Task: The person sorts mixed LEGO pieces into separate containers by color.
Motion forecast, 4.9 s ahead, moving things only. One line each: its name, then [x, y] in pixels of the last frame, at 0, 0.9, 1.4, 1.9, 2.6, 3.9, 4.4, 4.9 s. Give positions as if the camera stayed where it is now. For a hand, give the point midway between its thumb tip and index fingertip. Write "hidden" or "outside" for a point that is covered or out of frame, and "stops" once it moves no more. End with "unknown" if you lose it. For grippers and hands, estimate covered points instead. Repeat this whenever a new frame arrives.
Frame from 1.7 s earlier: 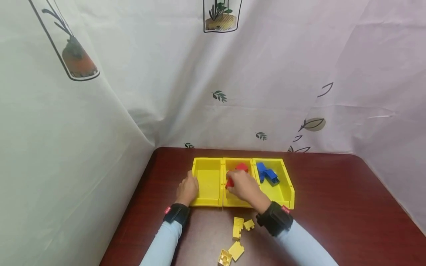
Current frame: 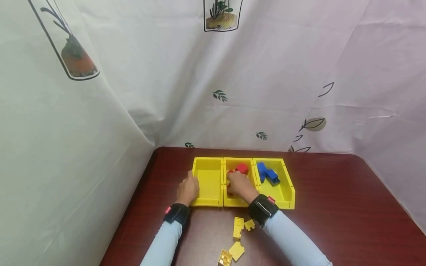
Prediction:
golden yellow square LEGO brick: [225, 258] [225, 258] hidden hidden [200, 172] hidden hidden [202, 178]
right hand: [229, 188] [215, 264] unknown

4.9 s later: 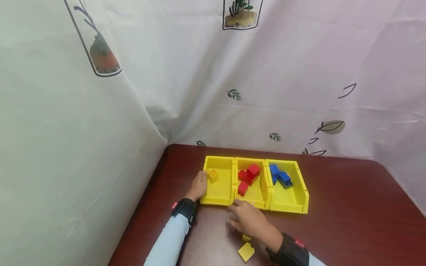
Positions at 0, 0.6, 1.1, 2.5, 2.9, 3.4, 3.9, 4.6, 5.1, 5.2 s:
small yellow LEGO brick: [246, 238] [246, 236] [245, 235] [211, 169] [210, 170] [211, 169] stops
wide yellow LEGO brick: [246, 252] [246, 252] [246, 252] [246, 252] [246, 252] [246, 252] [246, 252] [243, 255] [238, 251] [233, 241]
right hand: [228, 221] [244, 242] [243, 242] [210, 171] [210, 172] [210, 169] [227, 230] [243, 264] [237, 257] [232, 245]

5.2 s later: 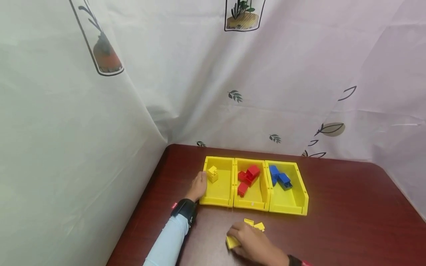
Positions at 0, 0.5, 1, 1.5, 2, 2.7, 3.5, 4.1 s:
wide yellow LEGO brick: [232, 242] [213, 180] hidden hidden hidden [218, 184] stops
right hand: [231, 246] [213, 186] [212, 173] [215, 179] [215, 180] [217, 185] [247, 233] [246, 234]

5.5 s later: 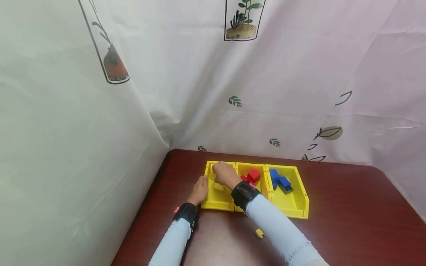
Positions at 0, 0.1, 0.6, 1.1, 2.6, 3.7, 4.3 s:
flat square yellow LEGO piece: [215, 177] [215, 177] hidden hidden [220, 184] stops
small studded yellow LEGO brick: [260, 233] [260, 233] hidden hidden [259, 233] [242, 213] [215, 171]
right hand: [216, 178] [216, 179] [216, 183] [216, 184] [259, 240] [241, 219] [215, 176]

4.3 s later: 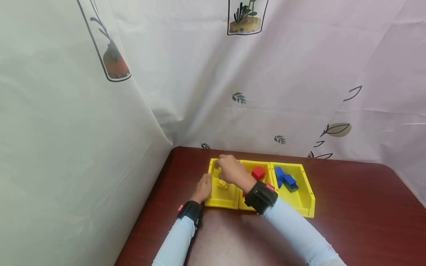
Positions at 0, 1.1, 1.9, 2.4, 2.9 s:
small studded yellow LEGO brick: [218, 169] hidden hidden hidden [223, 178]
right hand: [218, 173] [221, 179] [221, 180] [219, 179] [244, 195]

